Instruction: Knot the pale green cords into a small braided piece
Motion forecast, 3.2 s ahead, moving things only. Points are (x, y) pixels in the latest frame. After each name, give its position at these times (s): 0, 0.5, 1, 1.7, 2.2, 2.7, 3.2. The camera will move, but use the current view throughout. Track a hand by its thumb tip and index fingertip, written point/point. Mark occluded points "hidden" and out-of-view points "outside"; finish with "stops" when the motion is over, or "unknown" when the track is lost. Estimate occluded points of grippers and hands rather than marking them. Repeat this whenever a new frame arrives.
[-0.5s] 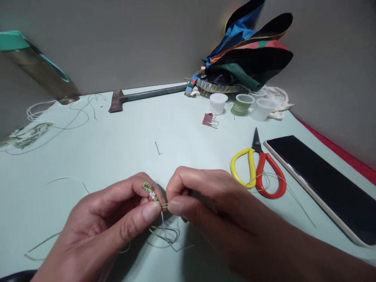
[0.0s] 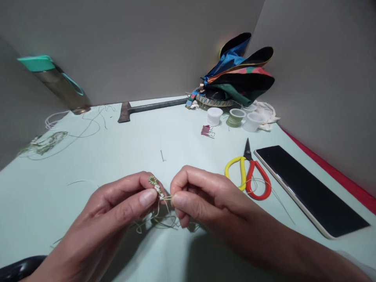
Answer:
pale green and white braided cord piece: (160, 193) (162, 184) hidden hidden hidden hidden hidden
left hand: (159, 188)/(162, 210) (171, 178)/(168, 202) unknown
right hand: (166, 197)/(182, 212) (170, 199)/(189, 216) unknown

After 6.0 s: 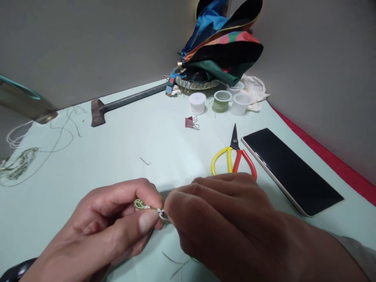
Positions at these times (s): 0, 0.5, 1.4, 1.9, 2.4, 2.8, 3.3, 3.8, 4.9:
pale green and white braided cord piece: (160, 212) (155, 208) (149, 202) (150, 199) (158, 206) (158, 203) (159, 205) (167, 205) (154, 213)

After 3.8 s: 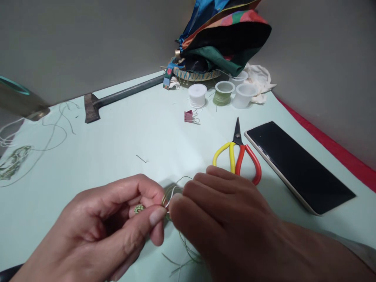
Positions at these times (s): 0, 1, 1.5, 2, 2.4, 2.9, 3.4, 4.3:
pale green and white braided cord piece: (166, 207) (152, 216) (157, 219) (161, 218) (159, 230) (159, 228) (156, 234) (157, 207)
left hand: (157, 205)/(162, 223) (136, 197)/(142, 219) unknown
right hand: (181, 215)/(179, 243) (183, 213)/(193, 244) (176, 210)/(192, 238) (160, 238)/(177, 249) (167, 226)/(183, 252) (153, 244)/(189, 258) (159, 240)/(190, 265) (185, 212)/(178, 232)

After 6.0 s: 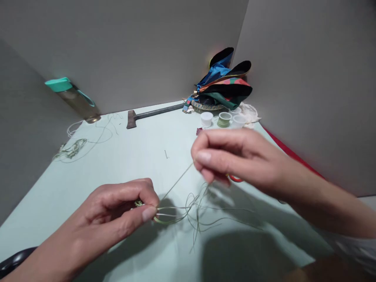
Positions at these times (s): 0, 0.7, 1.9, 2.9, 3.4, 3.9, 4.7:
pale green and white braided cord piece: (157, 210) (131, 210) (145, 201) (145, 201) (145, 159) (146, 134) (166, 188)
right hand: (191, 158)/(204, 179) (163, 158)/(157, 164) (152, 213)/(149, 224) (163, 200)/(157, 207) (152, 261)/(150, 267) unknown

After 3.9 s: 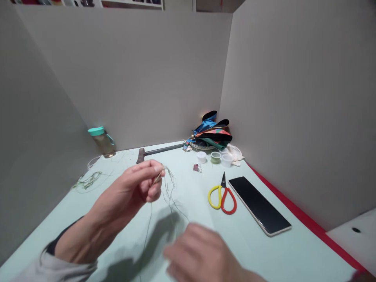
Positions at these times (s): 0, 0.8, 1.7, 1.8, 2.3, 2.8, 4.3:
pale green and white braided cord piece: (164, 170) (170, 206) (180, 213) (180, 214) (180, 216) stops
left hand: (165, 163)/(159, 175) (172, 201)/(169, 219) (182, 207)/(175, 227) (181, 208)/(176, 227) (181, 207)/(178, 228) (182, 206)/(175, 231) (175, 203)/(175, 222)

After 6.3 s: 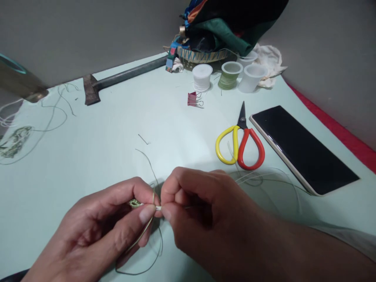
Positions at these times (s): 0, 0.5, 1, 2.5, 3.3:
pale green and white braided cord piece: (157, 208) (159, 204) (153, 204) hidden (117, 224)
right hand: (175, 221)/(180, 228) (174, 218)/(180, 222) (171, 208)/(171, 216) outside/(103, 281) (158, 260)/(127, 280)

